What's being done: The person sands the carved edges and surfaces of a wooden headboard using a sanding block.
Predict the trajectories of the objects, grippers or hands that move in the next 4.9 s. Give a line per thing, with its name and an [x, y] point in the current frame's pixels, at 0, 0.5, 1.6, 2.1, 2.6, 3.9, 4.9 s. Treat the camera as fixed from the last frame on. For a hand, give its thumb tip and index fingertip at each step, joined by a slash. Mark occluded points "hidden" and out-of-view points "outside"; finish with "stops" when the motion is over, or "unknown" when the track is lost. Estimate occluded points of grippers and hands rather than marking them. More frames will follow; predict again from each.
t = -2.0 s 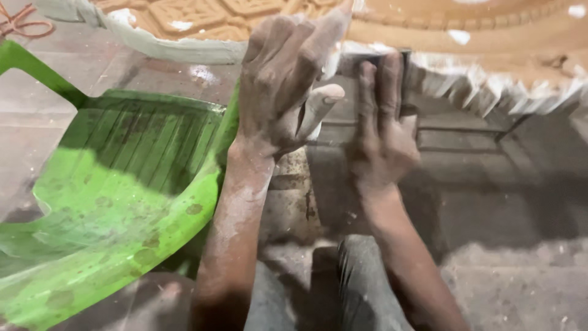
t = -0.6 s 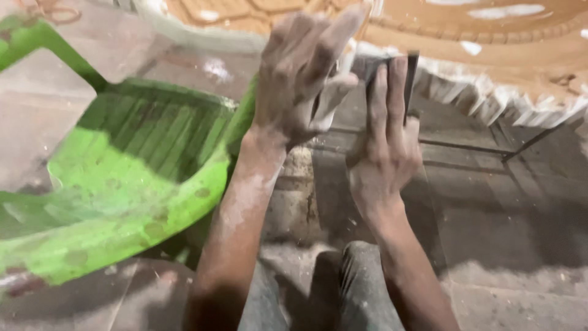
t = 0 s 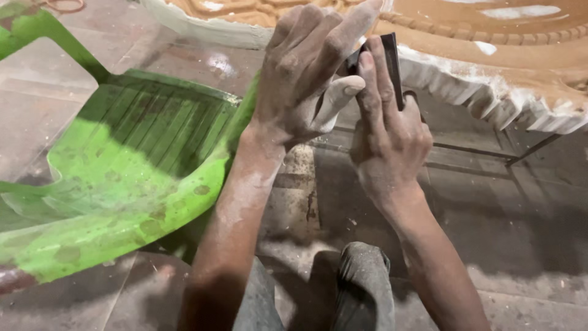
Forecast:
dark grey sanding block: [382, 66] [411, 132] [352, 78] [375, 9] hidden [364, 202] [371, 75]
left hand: [362, 83]/[364, 6] [356, 86]/[350, 11] [365, 101]/[404, 70] [372, 67]/[406, 36] [365, 88]/[396, 57] [340, 212]/[361, 200] [305, 14]/outside
right hand: [384, 113]/[375, 80] [401, 149]/[404, 118] [488, 13]/outside [457, 24]/outside [460, 24]/outside [386, 176]/[391, 138] [360, 105]/[378, 62]

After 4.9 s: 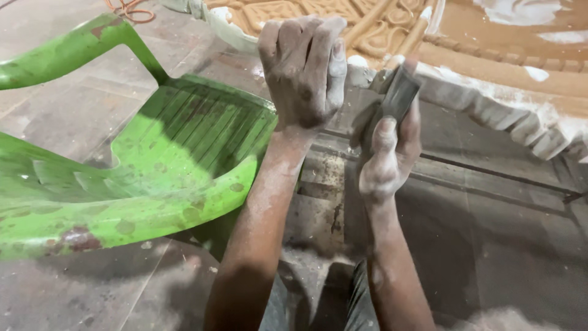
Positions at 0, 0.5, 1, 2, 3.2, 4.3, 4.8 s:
dark grey sanding block: [400, 96] [392, 148] [401, 82] [385, 52] [370, 84] [371, 82] [374, 73]
left hand: [340, 39]/[340, 21] [337, 43]/[337, 29] [338, 42]/[338, 30] [340, 44]/[340, 29] [334, 49]/[335, 33] [358, 118]/[366, 82] [367, 100]/[386, 72]
right hand: [386, 123]/[408, 84] [402, 146]/[432, 96] [386, 135]/[407, 106] [370, 118]/[383, 80] [362, 131]/[377, 97] unknown

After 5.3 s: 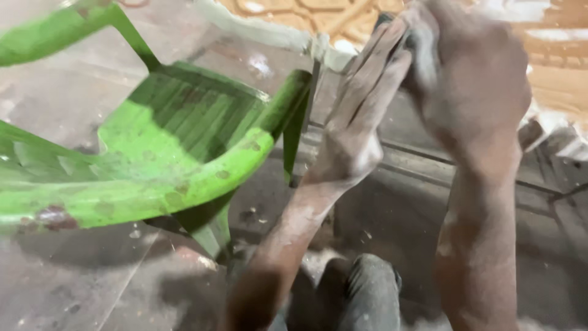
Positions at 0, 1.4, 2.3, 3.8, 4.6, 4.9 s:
left hand: [374, 87]/[399, 56] [368, 77]/[397, 39] [385, 78]/[430, 29] [354, 123]/[373, 81] [366, 119]/[382, 88] [368, 94]/[419, 70]
right hand: [432, 44]/[423, 38] [435, 52]/[432, 40] [456, 45]/[454, 39] [461, 55]/[449, 47] [468, 44]/[456, 36] [452, 55]/[452, 47]

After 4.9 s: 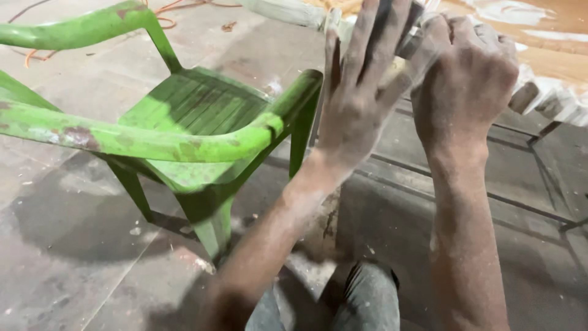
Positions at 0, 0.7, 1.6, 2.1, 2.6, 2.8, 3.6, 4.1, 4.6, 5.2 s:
dark grey sanding block: [388, 23] [337, 54] [331, 46] [334, 36] outside [361, 29] [349, 52] [340, 50] [363, 34] hidden
left hand: [368, 85]/[409, 58] [334, 81]/[369, 48] [339, 97]/[362, 48] [325, 97]/[345, 50] [351, 71]/[378, 7] [350, 78]/[370, 24] [343, 83]/[357, 47] [342, 83]/[351, 48] [351, 76]/[369, 27] [356, 48]/[384, 5]
right hand: [438, 49]/[438, 42] [437, 44]/[448, 36] [429, 49]/[444, 45] [463, 43]/[460, 33] [452, 31]/[458, 33] [458, 29]/[457, 33] [453, 25]/[461, 22] [450, 43]/[453, 37] [448, 35]/[450, 34] [428, 43]/[451, 39]

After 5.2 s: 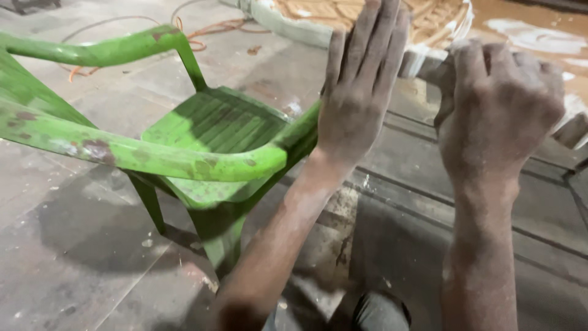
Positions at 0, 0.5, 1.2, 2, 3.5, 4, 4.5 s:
dark grey sanding block: hidden hidden hidden [351, 60] [65, 108] hidden hidden
green plastic chair: [210, 156] [210, 156] [210, 156] [210, 156] [122, 146] [36, 173] outside
left hand: [369, 72]/[396, 34] [353, 95]/[374, 59] [369, 151]/[380, 111] [354, 102]/[382, 67] [82, 175]/[68, 144] [218, 293]/[203, 272] [240, 318]/[225, 298]
right hand: [441, 69]/[465, 65] [462, 73]/[461, 73] [457, 81]/[463, 79] [495, 85]/[476, 69] [464, 102]/[480, 93] unknown

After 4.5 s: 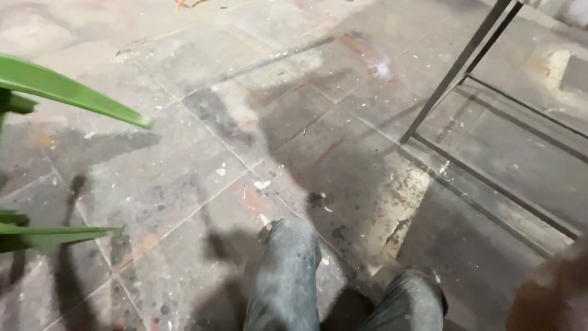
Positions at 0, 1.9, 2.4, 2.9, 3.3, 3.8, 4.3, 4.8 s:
dark grey sanding block: hidden hidden hidden [504, 133] [564, 91] [507, 31] [485, 18] [442, 46]
green plastic chair: [28, 101] [77, 109] [77, 109] [77, 109] [77, 109] hidden hidden hidden
left hand: [270, 259]/[261, 238] [161, 178]/[173, 150] [341, 147]/[349, 147] [459, 38]/outside [497, 5]/outside outside outside outside

